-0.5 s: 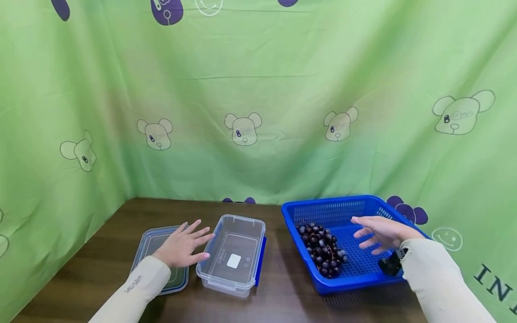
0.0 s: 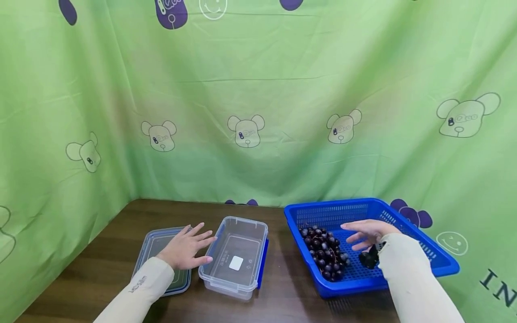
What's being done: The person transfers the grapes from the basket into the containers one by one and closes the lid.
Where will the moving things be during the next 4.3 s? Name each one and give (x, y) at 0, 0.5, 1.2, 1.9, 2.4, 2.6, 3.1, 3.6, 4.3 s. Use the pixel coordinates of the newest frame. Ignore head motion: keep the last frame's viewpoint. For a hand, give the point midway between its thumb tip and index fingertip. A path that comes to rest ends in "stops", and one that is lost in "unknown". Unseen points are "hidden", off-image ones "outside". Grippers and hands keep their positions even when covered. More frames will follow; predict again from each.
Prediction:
bunch of dark purple grapes: (319, 250) (319, 250) (319, 250) (319, 250) (316, 250) (316, 250) (315, 250) (315, 248) (314, 236)
right hand: (359, 227) (350, 231) (331, 235) (332, 240) (329, 242) (328, 245) (327, 242) (330, 240) (334, 229)

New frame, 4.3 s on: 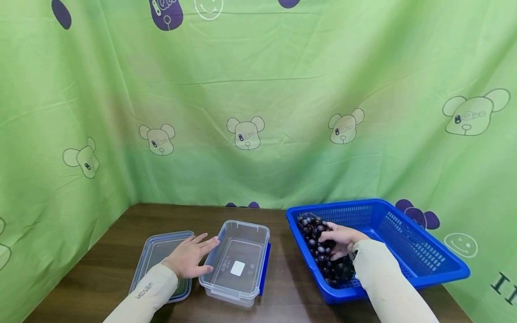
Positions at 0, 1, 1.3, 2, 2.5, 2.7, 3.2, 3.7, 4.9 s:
bunch of dark purple grapes: (317, 240) (325, 232) (325, 226) (311, 220) (292, 217) (282, 217) (261, 218) (252, 225) (239, 247)
right hand: (338, 232) (338, 223) (338, 217) (326, 209) (306, 206) (297, 205) (278, 207) (269, 213) (257, 237)

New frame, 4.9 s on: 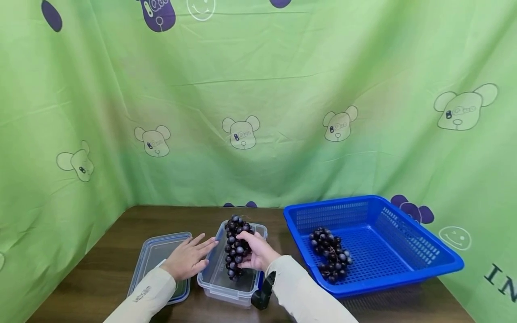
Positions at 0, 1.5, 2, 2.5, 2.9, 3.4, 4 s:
bunch of dark purple grapes: (237, 246) (229, 253) (226, 255) stops
right hand: (254, 236) (250, 240) (248, 242) (242, 247) (254, 242) (277, 222) (320, 210)

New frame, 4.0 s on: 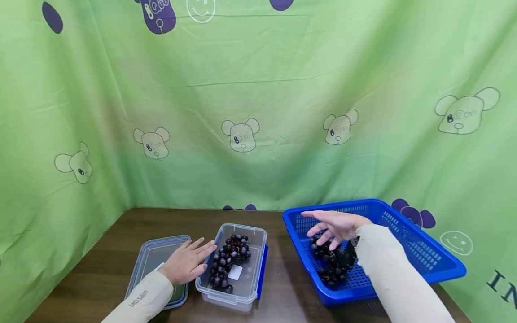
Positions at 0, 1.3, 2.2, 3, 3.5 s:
right hand: (320, 213) (358, 232) (340, 249) stops

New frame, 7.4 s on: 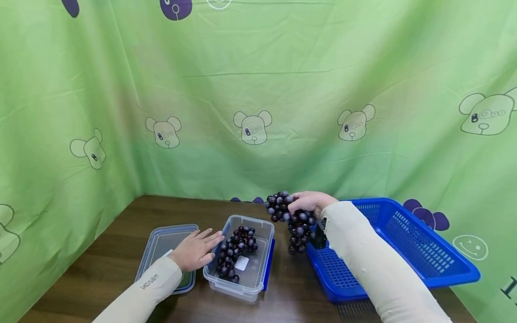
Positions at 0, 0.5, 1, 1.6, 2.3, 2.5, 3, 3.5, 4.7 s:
bunch of dark purple grapes: (294, 216) (272, 223) (257, 229) (250, 235) (248, 248) (249, 250) (246, 252) (249, 253) (250, 254)
right hand: (302, 209) (283, 215) (268, 218) (266, 224) (268, 235) (270, 237) (269, 239) (265, 244) (264, 244)

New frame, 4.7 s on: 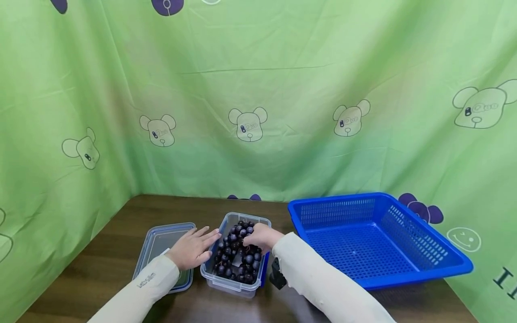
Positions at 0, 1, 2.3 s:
left hand: (229, 242) (230, 243) (187, 235)
right hand: (261, 241) (261, 238) (245, 226)

